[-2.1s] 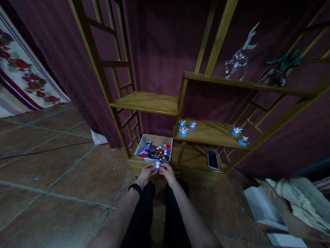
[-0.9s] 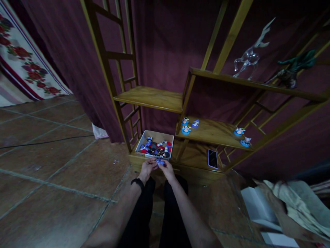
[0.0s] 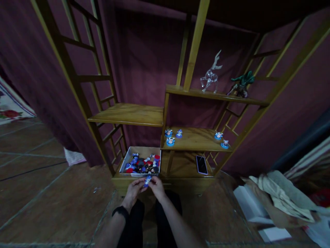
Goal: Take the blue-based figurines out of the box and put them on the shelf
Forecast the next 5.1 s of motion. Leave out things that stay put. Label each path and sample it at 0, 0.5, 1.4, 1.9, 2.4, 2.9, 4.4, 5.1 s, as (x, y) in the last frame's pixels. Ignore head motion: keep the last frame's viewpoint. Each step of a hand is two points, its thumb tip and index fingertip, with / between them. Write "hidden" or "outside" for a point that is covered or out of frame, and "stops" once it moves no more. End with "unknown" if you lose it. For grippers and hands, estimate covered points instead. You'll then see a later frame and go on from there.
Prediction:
purple and white figurine on blue-violet base: (147, 180) (149, 180) (147, 180) (148, 181) (148, 180) (148, 182) (166, 168) (182, 141)
right hand: (148, 182)/(147, 180) (149, 182)/(150, 181) (150, 181)/(150, 181) (151, 181)/(150, 180) (147, 184)/(148, 178) (148, 187)/(148, 179) (166, 171)/(167, 167) (183, 143)/(183, 138)

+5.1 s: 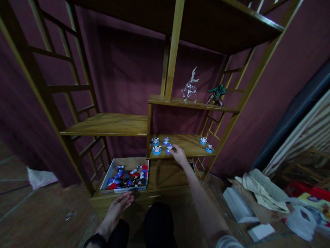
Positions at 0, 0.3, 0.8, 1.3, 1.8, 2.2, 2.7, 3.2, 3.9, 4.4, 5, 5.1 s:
left hand: (131, 197)/(132, 193) (131, 196)/(131, 193) (129, 198)/(129, 194) (118, 182)/(116, 179) (105, 172)/(102, 170) (100, 173)/(98, 169) (101, 171)/(99, 168) (120, 174)/(118, 172) (131, 179)/(135, 178) (129, 169)/(126, 169) (132, 168)/(131, 168) (131, 168)/(130, 168)
right hand: (170, 151)/(170, 146) (169, 153)/(169, 146) (170, 154)/(172, 145) (144, 179)/(140, 178) (124, 177)/(120, 174) (136, 169)/(135, 169) (119, 176)/(119, 171) (138, 171)/(137, 168) (140, 168)/(140, 166) (138, 168)/(138, 165) (135, 169)/(134, 165) (135, 169)/(133, 166)

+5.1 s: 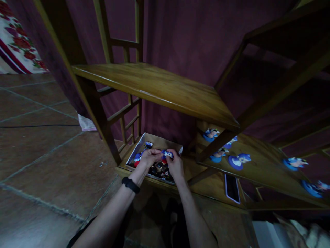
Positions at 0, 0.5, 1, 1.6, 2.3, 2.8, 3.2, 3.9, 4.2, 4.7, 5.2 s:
small purple and white figurine: (169, 155) (166, 157) (167, 157) (161, 151) (164, 152) (165, 153) (163, 155) (163, 153) (163, 155) stops
left hand: (164, 155)/(163, 153) (163, 156)/(162, 155) (164, 156)/(162, 156) (159, 153)/(158, 151) (163, 155)/(160, 153) (162, 154)/(160, 151) (160, 156)/(158, 154) (159, 156)/(160, 154) (158, 157)/(158, 154) (161, 156)/(159, 151) (162, 156)/(161, 152)

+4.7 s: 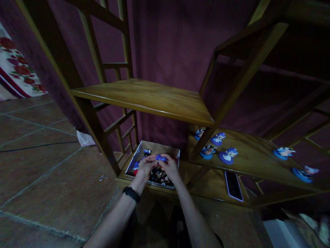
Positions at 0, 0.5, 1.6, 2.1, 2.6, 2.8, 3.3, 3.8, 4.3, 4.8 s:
small purple and white figurine: (163, 159) (163, 160) (161, 158) (163, 159) (163, 181) (165, 195) (165, 206) (164, 209) (163, 210) (163, 206)
round blue-violet figurine base: (159, 158) (159, 158) (160, 163) (162, 164) (162, 188) (164, 203) (164, 215) (164, 217) (163, 218) (157, 207)
left hand: (159, 161)/(157, 157) (160, 161)/(158, 158) (158, 161)/(158, 159) (158, 162)/(159, 160) (158, 185)/(158, 182) (160, 200)/(159, 197) (160, 211)/(160, 207) (161, 213)/(160, 207) (160, 213)/(159, 207) (159, 212)/(153, 199)
right hand: (160, 161)/(160, 156) (160, 162)/(160, 156) (163, 160)/(164, 160) (165, 161)/(166, 160) (169, 187)/(167, 183) (170, 203)/(169, 196) (170, 213)/(168, 206) (169, 214)/(168, 206) (169, 215)/(167, 206) (166, 222)/(166, 202)

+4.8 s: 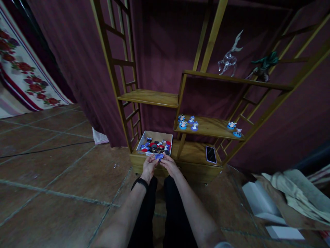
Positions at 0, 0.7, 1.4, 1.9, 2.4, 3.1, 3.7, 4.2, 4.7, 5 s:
round blue-violet figurine base: (157, 157) (159, 158) (159, 158) (161, 160) stops
left hand: (159, 160)/(155, 155) (160, 161)/(157, 156) (159, 160)/(157, 157) (158, 159)/(158, 157) (162, 162)/(160, 157) (164, 164)/(162, 160) stops

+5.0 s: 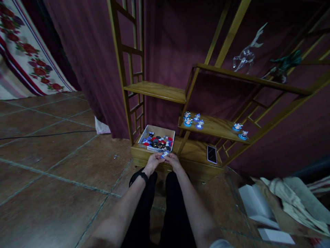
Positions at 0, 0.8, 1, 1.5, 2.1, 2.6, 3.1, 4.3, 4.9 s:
left hand: (166, 161)/(164, 155) (162, 155)/(162, 154) (162, 156)/(161, 152) (162, 157)/(161, 152) (161, 155)/(161, 153) (162, 155)/(161, 152) (163, 156)/(163, 153) (163, 160)/(167, 153) (163, 161)/(168, 157)

